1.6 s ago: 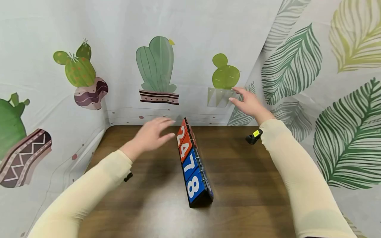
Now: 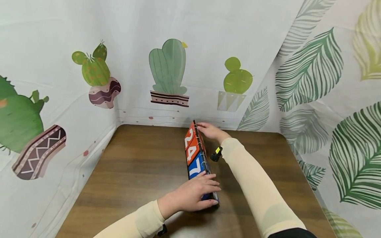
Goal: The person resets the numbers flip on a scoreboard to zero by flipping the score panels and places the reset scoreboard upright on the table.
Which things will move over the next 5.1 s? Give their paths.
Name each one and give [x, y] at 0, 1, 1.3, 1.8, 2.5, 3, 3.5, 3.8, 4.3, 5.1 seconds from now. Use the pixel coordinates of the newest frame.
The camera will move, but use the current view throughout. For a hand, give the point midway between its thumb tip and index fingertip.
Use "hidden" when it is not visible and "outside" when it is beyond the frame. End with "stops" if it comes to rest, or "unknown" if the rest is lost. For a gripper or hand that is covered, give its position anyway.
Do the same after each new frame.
right hand: [193, 125] [191, 124] [192, 124] [191, 124] [194, 125] [203, 133] [206, 134] [208, 132] [215, 124] [205, 109]

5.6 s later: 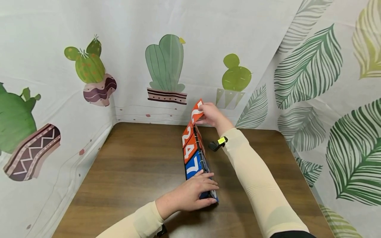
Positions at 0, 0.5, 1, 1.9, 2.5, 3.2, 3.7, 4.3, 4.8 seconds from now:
right hand: [193, 108] [177, 119] [172, 126] [175, 139] [181, 140] [183, 135] [181, 140] [183, 118] [197, 123]

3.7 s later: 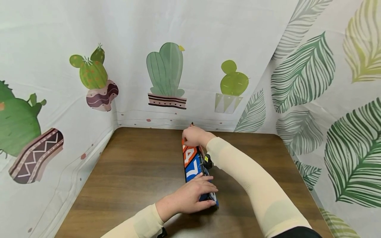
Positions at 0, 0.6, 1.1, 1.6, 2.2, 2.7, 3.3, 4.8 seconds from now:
right hand: [181, 143] [182, 122] [196, 126] [191, 127] [192, 128] [201, 134] [209, 126] [187, 118]

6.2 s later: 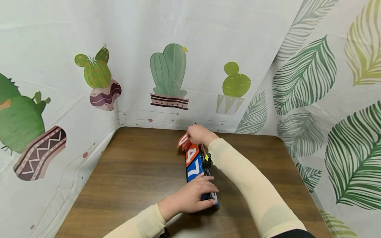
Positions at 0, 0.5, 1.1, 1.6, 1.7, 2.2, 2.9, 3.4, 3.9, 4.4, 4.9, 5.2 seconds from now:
right hand: [186, 138] [186, 139] [185, 139] [184, 138] [182, 137] [193, 122] [198, 133] [198, 136] [197, 136] [197, 135] [194, 134] [197, 136]

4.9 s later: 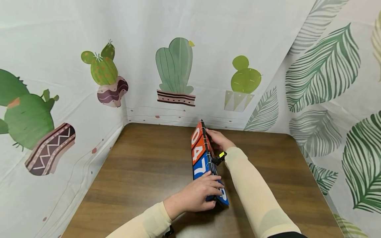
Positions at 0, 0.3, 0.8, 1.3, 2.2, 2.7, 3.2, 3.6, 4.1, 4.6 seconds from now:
right hand: [201, 131] [204, 134] [204, 139] [205, 142] [217, 147] [216, 147] [213, 147] [218, 145] [218, 140] [222, 132]

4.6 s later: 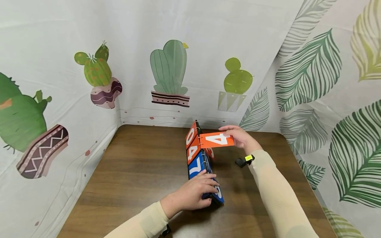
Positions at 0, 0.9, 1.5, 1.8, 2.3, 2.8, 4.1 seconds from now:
right hand: [216, 131] [187, 120] [182, 128] [178, 134] [180, 144] [177, 150] [175, 146]

